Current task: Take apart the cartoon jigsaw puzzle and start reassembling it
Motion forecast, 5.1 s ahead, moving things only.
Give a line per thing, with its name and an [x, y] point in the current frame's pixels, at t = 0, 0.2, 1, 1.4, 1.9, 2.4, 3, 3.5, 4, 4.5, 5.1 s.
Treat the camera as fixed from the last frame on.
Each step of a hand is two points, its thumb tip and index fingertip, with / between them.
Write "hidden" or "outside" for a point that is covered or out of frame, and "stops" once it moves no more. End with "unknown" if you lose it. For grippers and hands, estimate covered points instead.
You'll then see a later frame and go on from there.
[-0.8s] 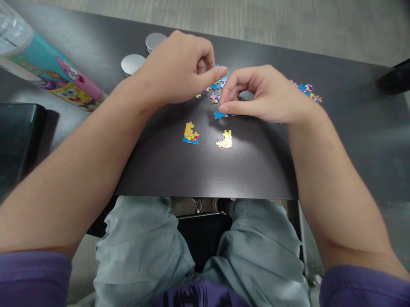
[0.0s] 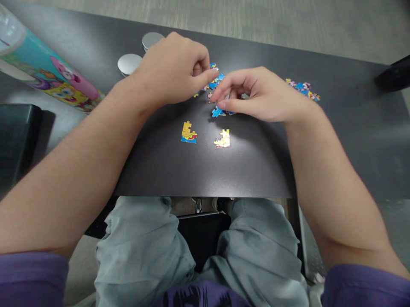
blue puzzle piece: [217, 112] [220, 105] [245, 85] hidden hidden hidden hidden hidden hidden hidden hidden
red and white puzzle piece: hidden hidden [230, 86] [229, 85] [232, 82] [229, 81] [229, 81] [230, 82] [231, 79] stops
blue and yellow puzzle piece: [196, 95] [196, 95] [196, 95] [196, 95] [196, 95] [195, 96] [206, 106] [216, 113] [227, 121] [224, 126] [228, 131]
left hand: [220, 73]/[214, 77] [219, 72]/[215, 79] [205, 74]/[205, 76] [194, 74]/[193, 69] [195, 77]/[194, 80] [198, 100]/[182, 86] [210, 109]/[202, 102] [219, 112]/[210, 105] [236, 123]/[227, 118] [227, 126]/[222, 122] [234, 131]/[224, 124]
right hand: [213, 117]/[213, 105] [216, 107]/[221, 97] [243, 80]/[250, 74] [224, 92]/[229, 85] [231, 86]/[234, 83] [227, 87]/[233, 81] [224, 87]/[232, 81] [222, 88]/[232, 82] [227, 84]/[235, 80] stops

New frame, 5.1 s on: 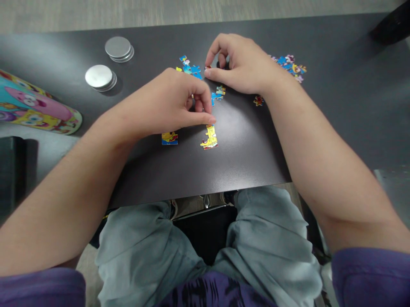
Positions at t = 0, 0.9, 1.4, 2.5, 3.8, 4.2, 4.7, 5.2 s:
left hand: [215, 124]/[205, 119] [196, 84]/[181, 83] [170, 62]/[161, 70] [181, 82]/[165, 81] [217, 135]/[212, 115] [218, 146]/[210, 120] [218, 142]/[211, 117] [214, 134]/[211, 121]
right hand: [204, 76]/[210, 69] [204, 78]/[212, 69] [201, 80]/[209, 72] [199, 83]/[202, 74] [205, 81]/[213, 70] [200, 83]/[213, 70] [207, 77]/[212, 68] [206, 76]/[211, 69]

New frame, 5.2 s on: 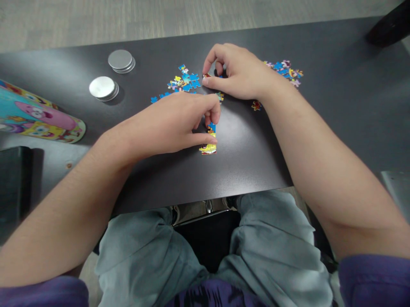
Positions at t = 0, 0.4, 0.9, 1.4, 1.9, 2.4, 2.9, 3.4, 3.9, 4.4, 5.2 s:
blue and yellow puzzle piece: [212, 129] [213, 125] [210, 123] [208, 119] [208, 117] [208, 114] [206, 111] [206, 108] stops
joined yellow puzzle pieces: [211, 145] [209, 141] [210, 140] [210, 135] [212, 132] [211, 131] [210, 129] [209, 125] stops
left hand: [213, 139]/[211, 126] [212, 131]/[214, 130] [214, 130]/[215, 124] [217, 127]/[213, 121] [216, 125]/[214, 121] [219, 122]/[214, 114] [218, 121]/[213, 110] [217, 117]/[210, 110] [210, 116]/[207, 110] stops

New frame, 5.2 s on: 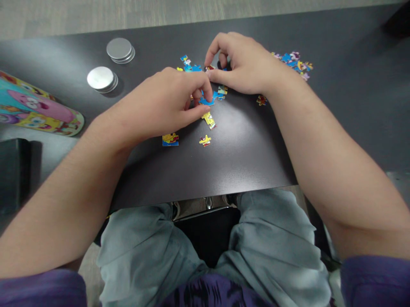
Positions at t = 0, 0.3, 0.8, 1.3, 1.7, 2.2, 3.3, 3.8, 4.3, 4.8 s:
left hand: [213, 109]/[210, 104] [211, 109]/[209, 105] [212, 110]/[209, 105] [212, 111]/[210, 106] [213, 111]/[210, 106] [206, 110]/[210, 104] [205, 106]/[208, 101] [206, 106]/[208, 102] [209, 106]/[208, 105] [209, 103]/[209, 102]
right hand: [208, 77]/[212, 68] [207, 78]/[212, 68] [207, 78]/[215, 67] [207, 79]/[212, 69] [207, 79]/[214, 68] [209, 79]/[207, 68] [210, 79]/[204, 66] [210, 81]/[210, 67] [210, 82]/[209, 68] [216, 78]/[206, 65]

